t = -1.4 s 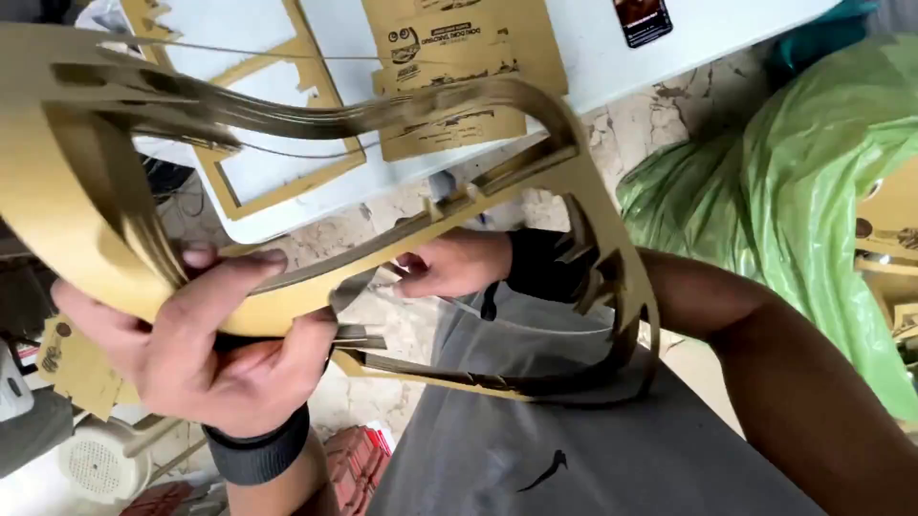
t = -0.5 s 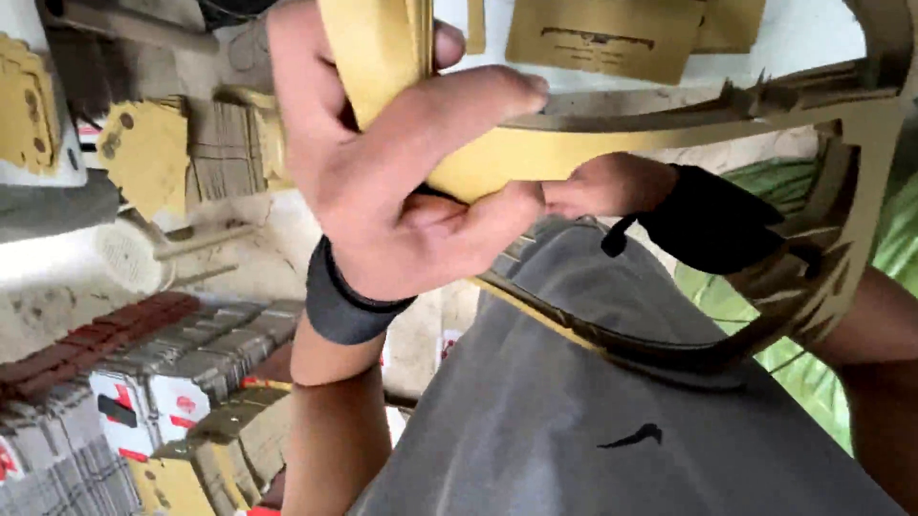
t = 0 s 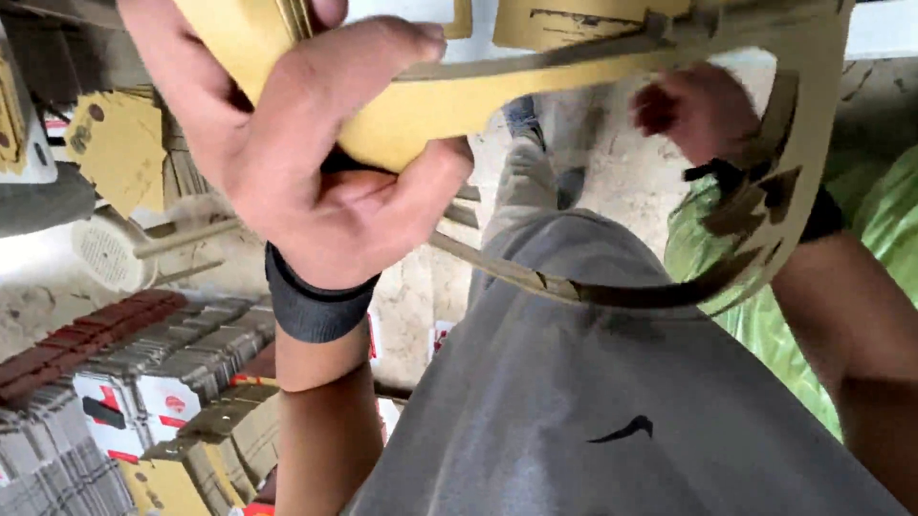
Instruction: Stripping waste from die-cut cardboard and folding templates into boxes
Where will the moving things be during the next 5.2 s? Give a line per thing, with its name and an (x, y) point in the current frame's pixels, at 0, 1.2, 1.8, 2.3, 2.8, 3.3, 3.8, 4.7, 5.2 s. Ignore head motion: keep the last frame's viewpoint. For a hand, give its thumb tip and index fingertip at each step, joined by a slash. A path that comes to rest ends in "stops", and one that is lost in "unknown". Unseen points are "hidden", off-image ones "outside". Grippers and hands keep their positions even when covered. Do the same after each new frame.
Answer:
bunch of cardboard waste frames: (574, 69) (502, 69) (530, 37) (464, 13) outside outside outside outside outside
left hand: (407, 114)/(424, 52) (423, 112)/(395, 81) (410, 95)/(387, 57) (372, 76)/(345, 39) outside outside outside outside outside
right hand: (659, 75)/(653, 91) (600, 69)/(611, 37) (649, 53)/outside (600, 12)/outside outside outside outside outside outside

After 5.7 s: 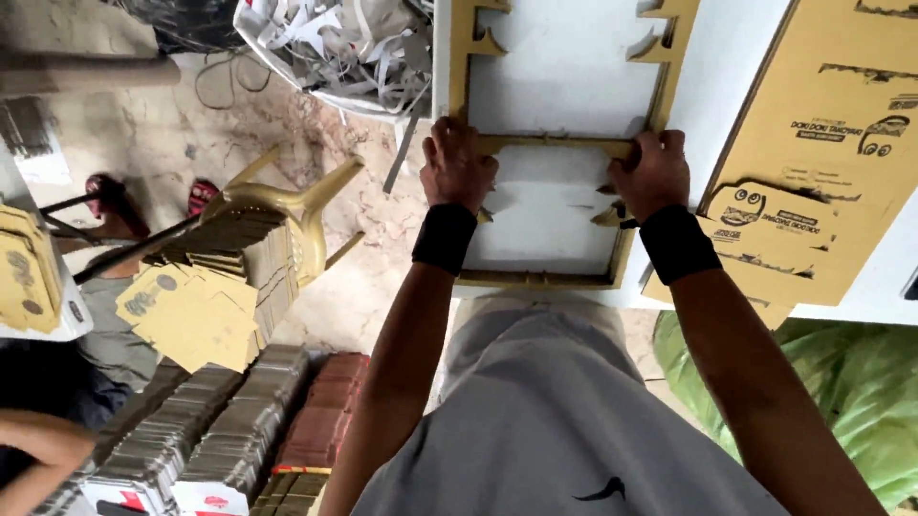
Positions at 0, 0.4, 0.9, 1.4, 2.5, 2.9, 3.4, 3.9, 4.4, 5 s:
bunch of cardboard waste frames: (556, 143) (561, 143) (574, 150) (574, 150) (574, 175) (580, 154) (565, 141) (555, 137) (558, 145) (558, 145)
left hand: (485, 163)/(472, 140) (487, 164)/(474, 138) (520, 183)/(528, 152) (459, 205)/(457, 206) (517, 209)/(505, 184) (507, 192)/(504, 173) (490, 160)/(482, 132) (489, 157)/(479, 137) (510, 201)/(501, 160) (683, 286)/(676, 261)
right hand: (620, 164)/(638, 144) (612, 161)/(643, 121) (668, 347)/(684, 338) (693, 389)/(701, 380) (655, 190)/(662, 165) (653, 190)/(673, 167) (631, 165)/(652, 142) (620, 156)/(637, 135) (703, 215)/(716, 199) outside

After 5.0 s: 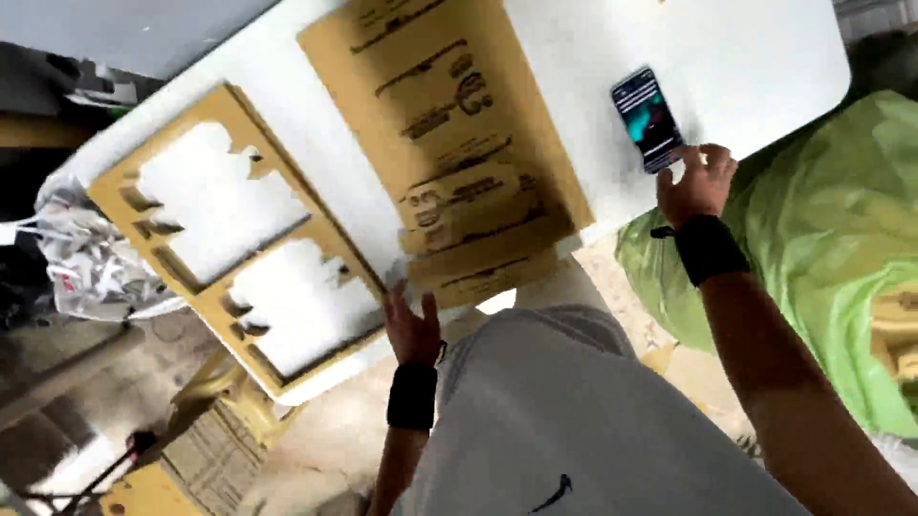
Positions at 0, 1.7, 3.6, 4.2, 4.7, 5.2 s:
stack of cut printed box blanks: (476, 229) (666, 22) hidden hidden hidden hidden
batch of printed die-cut cardboard sheets: (430, 107) (430, 107) (430, 107) (447, 120) (421, 113) (423, 124)
left hand: (427, 295)/(405, 280) (630, 110)/(606, 107) (665, 100)/(620, 70) (423, 243)/(410, 247) (429, 246)/(420, 251) (434, 279)/(419, 279)
right hand: (671, 172)/(674, 162) (706, 57)/(706, 38) (589, 166)/(592, 168) (552, 183)/(575, 170) (555, 190)/(570, 173) (568, 197)/(573, 182)

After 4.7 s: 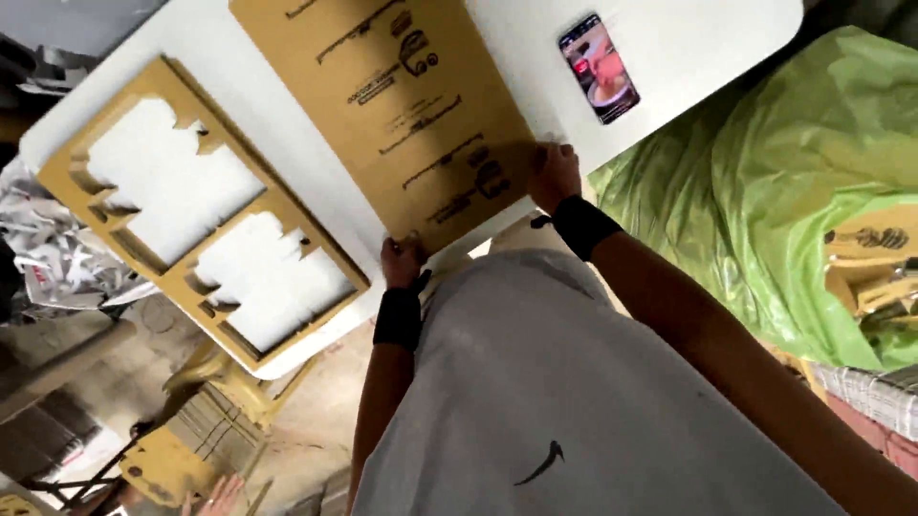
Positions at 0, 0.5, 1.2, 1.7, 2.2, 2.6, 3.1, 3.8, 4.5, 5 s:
left hand: (411, 230)/(404, 235) (418, 261)/(404, 262) (413, 253)/(404, 253) (418, 251)/(405, 250) (420, 251)/(406, 251) (417, 250)/(413, 249) (416, 249)/(388, 251) (448, 275)/(401, 248) (418, 273)/(393, 236) (325, 178)/(310, 170)
right hand: (528, 169)/(542, 151) (540, 175)/(545, 160) (541, 173)/(546, 157) (543, 171)/(545, 155) (540, 171)/(545, 156) (540, 172)/(544, 157) (538, 171)/(544, 158) (537, 183)/(545, 154) (564, 170)/(539, 129) (496, 32)/(497, 50)

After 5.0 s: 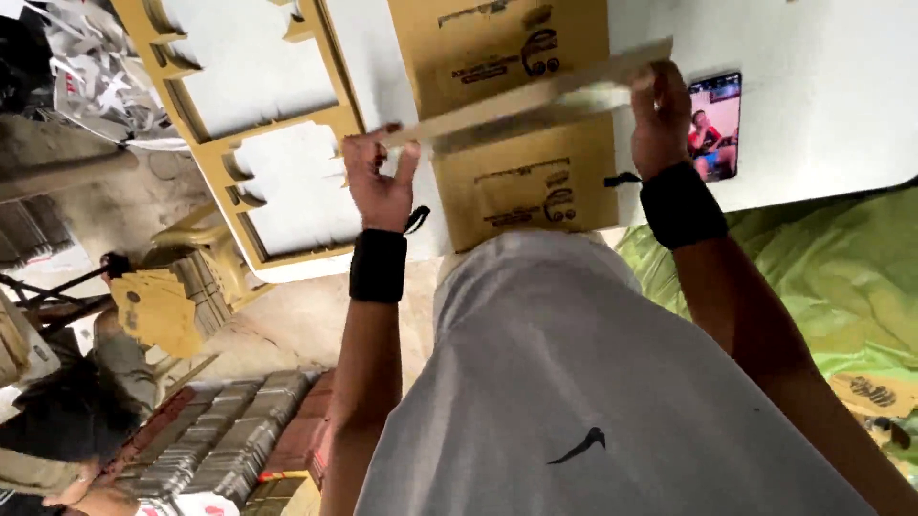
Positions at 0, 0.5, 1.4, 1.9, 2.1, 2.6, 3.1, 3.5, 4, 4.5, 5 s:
batch of printed die-cut cardboard sheets: (516, 100) (493, 0) outside outside (482, 2) (507, 45) (509, 89) (519, 97) stops
left hand: (413, 143)/(399, 126) (409, 15)/(399, 37) (413, 13)/(392, 35) (412, 28)/(384, 39) (407, 20)/(378, 28) (417, 108)/(400, 84) (469, 229)/(449, 211) (477, 265)/(446, 215) (470, 238)/(448, 219) (495, 269)/(455, 223) (480, 227)/(459, 232)
right hand: (643, 73)/(632, 87) outside (481, 14)/outside (471, 19)/outside (480, 14)/outside (627, 86)/(598, 94) (605, 198)/(618, 174) (607, 237)/(607, 186) (605, 237)/(604, 186) (623, 234)/(613, 183) (482, 230)/(505, 242)

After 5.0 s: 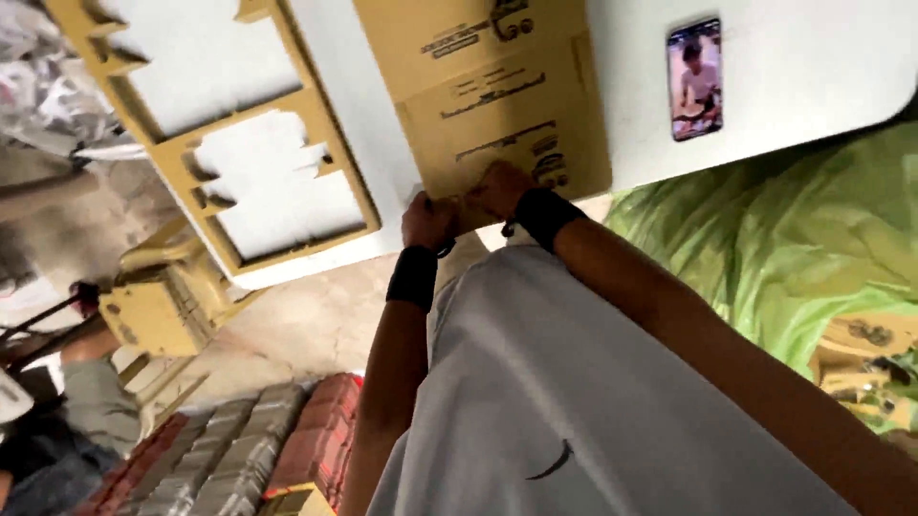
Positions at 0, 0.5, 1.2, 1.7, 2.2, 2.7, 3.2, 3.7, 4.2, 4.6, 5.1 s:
left hand: (460, 201)/(438, 209) (456, 198)/(440, 206) (452, 202)/(439, 206) (452, 199)/(439, 208) (453, 201)/(437, 208) (466, 191)/(437, 204) (468, 202)/(438, 207) (461, 182)/(426, 192) (435, 167)/(418, 168) (421, 149)/(409, 151) (427, 130)/(409, 143)
right hand: (462, 202)/(486, 212) (465, 190)/(481, 197) (458, 201)/(480, 210) (458, 201)/(482, 207) (463, 198)/(482, 204) (468, 200)/(488, 210) (474, 207)/(489, 211) (495, 224)/(505, 214) (469, 156)/(487, 176) (435, 141)/(453, 151) (428, 138)/(447, 147)

